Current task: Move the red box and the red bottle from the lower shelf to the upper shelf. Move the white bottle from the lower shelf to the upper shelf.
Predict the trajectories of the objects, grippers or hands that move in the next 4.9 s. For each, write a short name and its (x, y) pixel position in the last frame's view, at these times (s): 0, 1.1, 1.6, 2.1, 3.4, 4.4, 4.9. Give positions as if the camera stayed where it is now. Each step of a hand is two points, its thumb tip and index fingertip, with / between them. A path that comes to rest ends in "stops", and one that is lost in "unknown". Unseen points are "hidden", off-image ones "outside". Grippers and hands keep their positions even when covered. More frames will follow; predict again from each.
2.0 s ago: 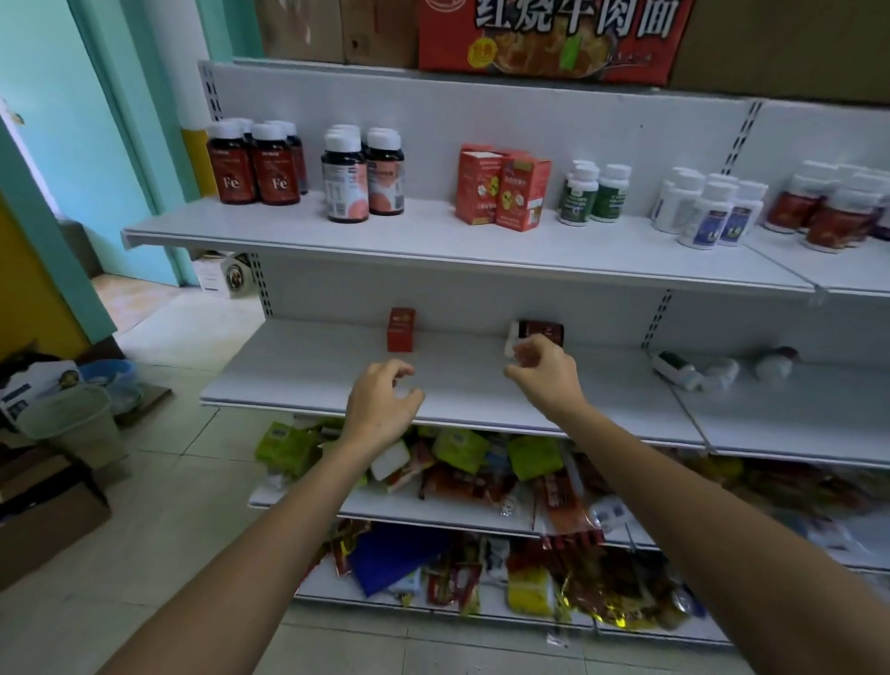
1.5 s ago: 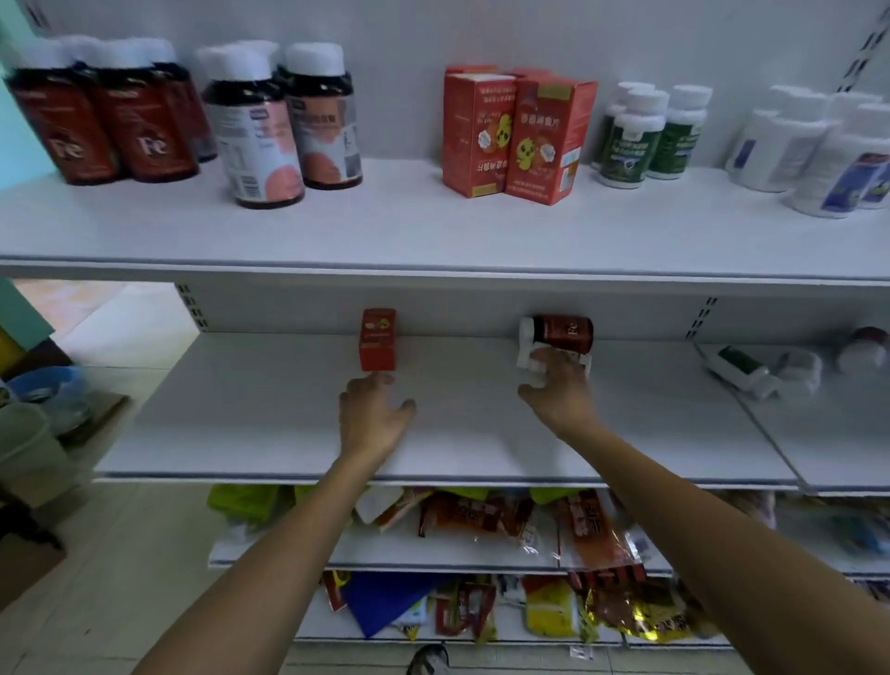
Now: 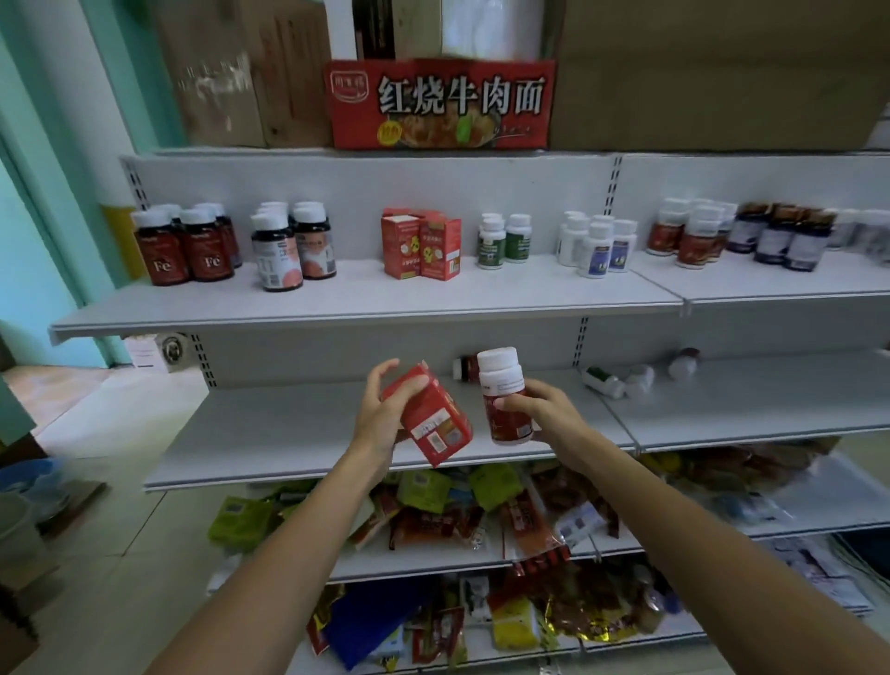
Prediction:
small red box: (431, 415) (414, 261) (402, 254) stops
white bottle with red label: (505, 397) (502, 275) (519, 286) (644, 305) (792, 241) (738, 234) (738, 234)
left hand: (425, 378)/(407, 365) (411, 231)/(399, 228) (402, 257)/(381, 252) (528, 266)/(522, 250) (737, 269)/(723, 266) (772, 281)/(764, 283) (773, 384)/(767, 375)
right hand: (497, 406)/(496, 392) (480, 267)/(487, 268) (501, 276)/(510, 275) (625, 290)/(633, 290) (782, 235)/(796, 222) (748, 265)/(758, 253) (812, 347)/(803, 340)

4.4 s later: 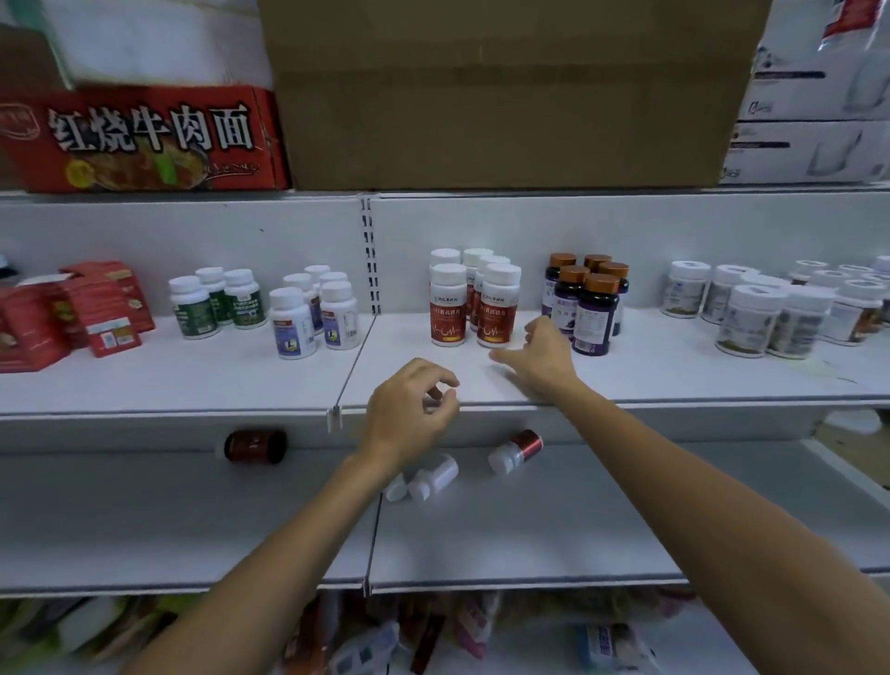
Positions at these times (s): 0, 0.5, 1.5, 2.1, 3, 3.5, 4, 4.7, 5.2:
white bottle with red label: (516, 451) (516, 451) (515, 463) (521, 520) (487, 526) (449, 484) (480, 376) (467, 314) (476, 311)
white bottle with blue label: (434, 477) (434, 477) (446, 476) (433, 534) (356, 531) (314, 493) (358, 397) (308, 330) (314, 330)
left hand: (451, 390)/(457, 388) (491, 534)/(494, 516) (446, 496)/(442, 458) (454, 548)/(432, 511) (358, 513)/(377, 518) (330, 478)/(351, 489) (385, 398)/(367, 390) (328, 339)/(291, 333) (286, 355)/(273, 343)
right hand: (491, 350)/(523, 330) (535, 486)/(530, 473) (522, 482)/(506, 452) (511, 516)/(516, 501) (488, 486)/(451, 511) (441, 452)/(409, 465) (446, 363)/(465, 341) (443, 310)/(468, 289) (453, 339)/(484, 311)

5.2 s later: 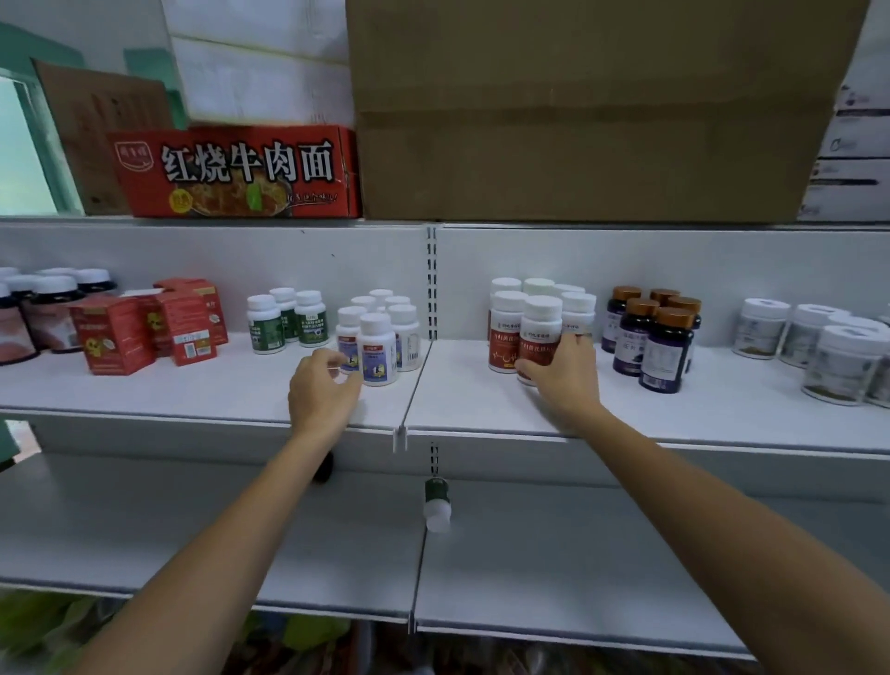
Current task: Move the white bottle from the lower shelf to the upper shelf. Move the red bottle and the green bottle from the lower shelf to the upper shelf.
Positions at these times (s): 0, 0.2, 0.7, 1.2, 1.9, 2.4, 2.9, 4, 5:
dark Fe bottle with red label: (323, 468) (323, 468) (323, 468) (323, 468) (290, 465) (233, 538) (36, 597) (72, 357) outside
white bottle with green label: (437, 504) (437, 504) (437, 504) (437, 504) (419, 484) (327, 524) (217, 554) (323, 322) (378, 330)
left hand: (353, 371)/(341, 359) (329, 391)/(324, 378) (265, 583)/(269, 544) (281, 532)/(278, 508) (317, 467)/(305, 465) (241, 550)/(218, 517) (31, 644)/outside (100, 387)/(44, 316) outside
right hand: (515, 365)/(547, 339) (515, 381)/(553, 368) (444, 551)/(474, 521) (416, 535)/(450, 510) (393, 498)/(417, 478) (297, 529)/(316, 516) (124, 546)/(116, 569) (253, 314)/(272, 283) outside

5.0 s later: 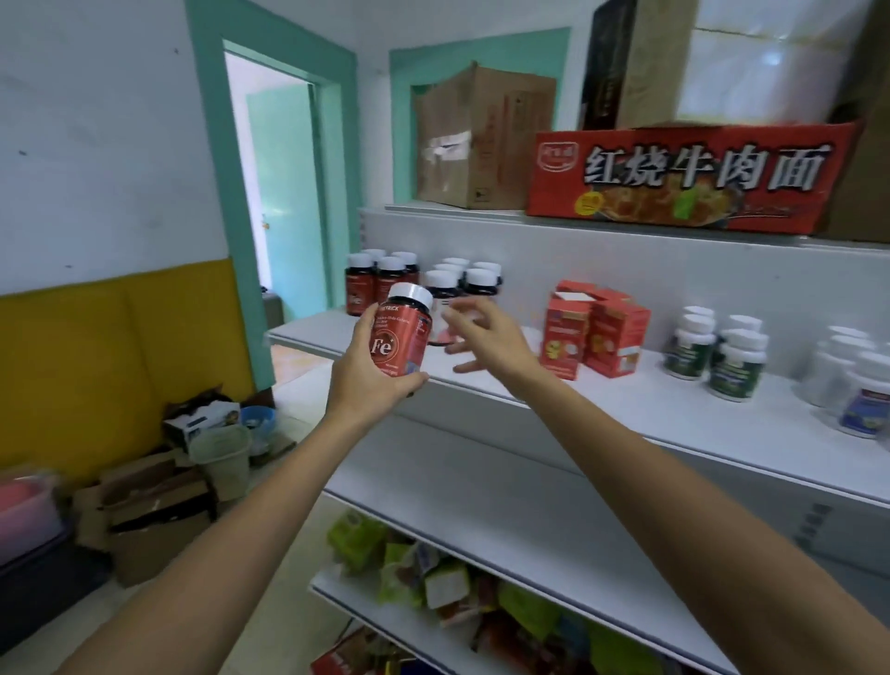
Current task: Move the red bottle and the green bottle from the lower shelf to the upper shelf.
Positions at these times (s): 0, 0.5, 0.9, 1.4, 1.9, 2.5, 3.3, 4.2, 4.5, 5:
dark Fe bottle with red label: (400, 333) (324, 319) (352, 291) (346, 293) (347, 293) (350, 292) (339, 291) stops
left hand: (428, 373)/(380, 303) (350, 352)/(307, 289) (320, 338)/(327, 331) (313, 332)/(322, 326) (344, 295)/(323, 263) (357, 297)/(347, 251) (335, 299)/(336, 271) (325, 244)/(320, 223) (330, 253)/(351, 263) (342, 252)/(363, 262)
right hand: (443, 311)/(448, 306) (310, 315)/(335, 280) (340, 296)/(359, 259) (324, 301)/(362, 268) (394, 262)/(420, 264) (379, 254)/(400, 251) (360, 272)/(378, 265) (383, 248)/(409, 243) (399, 251)/(414, 263) (398, 251)/(392, 257)

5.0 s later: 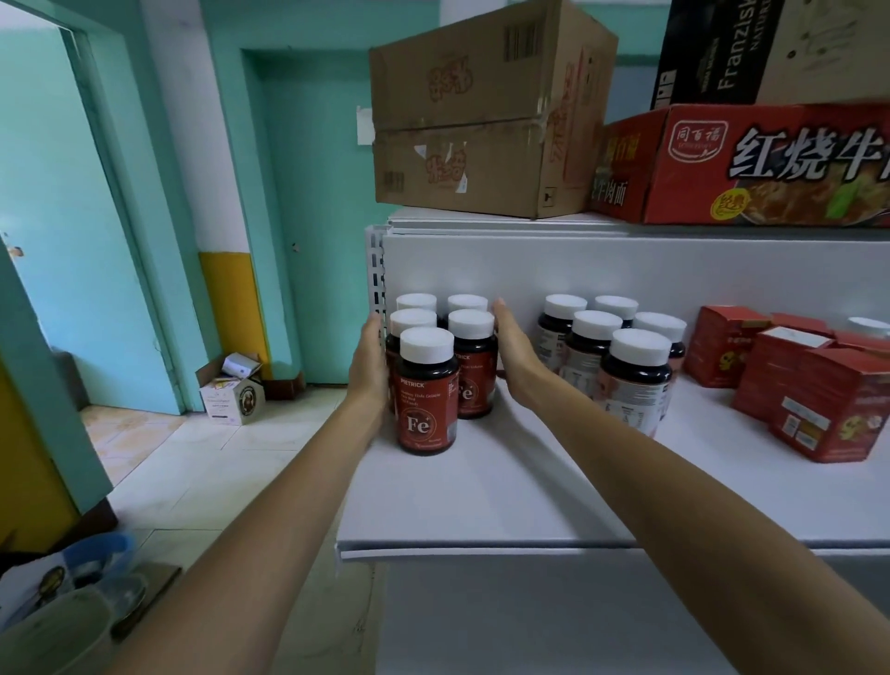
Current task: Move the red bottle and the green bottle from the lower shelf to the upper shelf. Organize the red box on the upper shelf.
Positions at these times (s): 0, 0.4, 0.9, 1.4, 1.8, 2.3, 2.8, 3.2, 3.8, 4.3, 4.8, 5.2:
small red box with white bottom: (779, 369) (779, 369) (779, 369) (779, 369) (779, 369) (779, 369) (779, 369) (779, 369) (773, 362) (746, 365) (782, 382) (775, 398)
small red box: hidden (874, 379) (874, 379) (874, 379) (874, 379) (874, 379) (874, 379) (874, 379) (865, 373) (852, 352) (868, 350) (868, 350)
brown bottle with pink label: (636, 383) (636, 383) (636, 383) (615, 388) (597, 390) (598, 390) (620, 391) stops
left hand: (386, 314)/(413, 324) (474, 254)/(435, 224) (714, 406)/(584, 325) (658, 405)/(563, 317) (633, 411)/(558, 324) (626, 409)/(575, 339) (771, 361)/(681, 314) (880, 419)/(787, 374) (784, 370)/(764, 342) (727, 319)/(713, 336) (790, 374)/(746, 336) (768, 392)/(709, 361)
right hand: (500, 301)/(469, 309) (559, 246)/(553, 232) (696, 325)/(670, 323) (653, 333)/(620, 341) (655, 321)/(617, 334) (664, 318)/(618, 329) (752, 334)/(734, 303) outside (837, 384)/(813, 353) (856, 383)/(825, 339) outside (888, 422)/(872, 382)

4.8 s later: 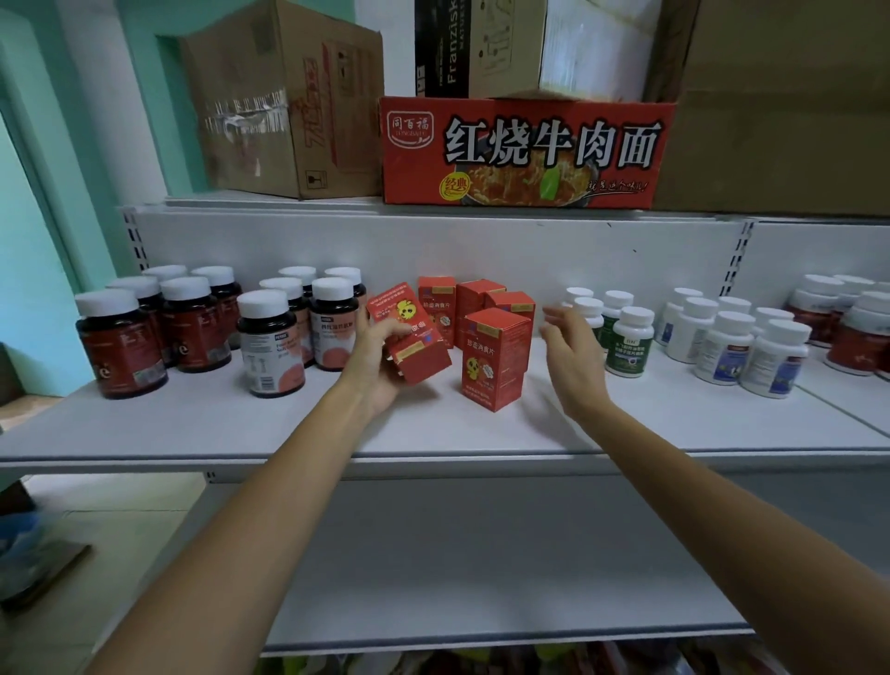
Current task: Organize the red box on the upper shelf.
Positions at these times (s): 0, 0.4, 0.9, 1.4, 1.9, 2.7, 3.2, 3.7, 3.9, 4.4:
small red box: (495, 358) (491, 358) (475, 349) (461, 342) (460, 338) (482, 294) stops
small red box with white bottom: (409, 333) (403, 346) (423, 333) (417, 327) (418, 332) (434, 329) (440, 329) stops
small red box: (515, 309) (515, 309) (515, 309) (508, 326) (511, 331) (529, 336) (491, 344) (483, 346) stops
small red box: (477, 298) (477, 298) (477, 298) (477, 298) (477, 298) (477, 298) (477, 298) (477, 298) (474, 277) (476, 279)
left hand: (413, 325)/(397, 296) (399, 341)/(357, 316) (430, 346)/(400, 331) (456, 342)/(409, 303) (457, 338)/(413, 292) (462, 316)/(430, 302) (454, 315)/(432, 299) (419, 282)/(456, 298) (432, 282)/(444, 295) (449, 358)/(431, 305)
right hand: (544, 320)/(539, 307) (489, 365)/(504, 334) (476, 355)/(486, 329) (513, 302)/(522, 294) (486, 327)/(525, 294) (513, 331)/(532, 294) (478, 351)/(492, 302) (509, 281)/(482, 296) (493, 279)/(467, 304) (488, 272)/(478, 283)

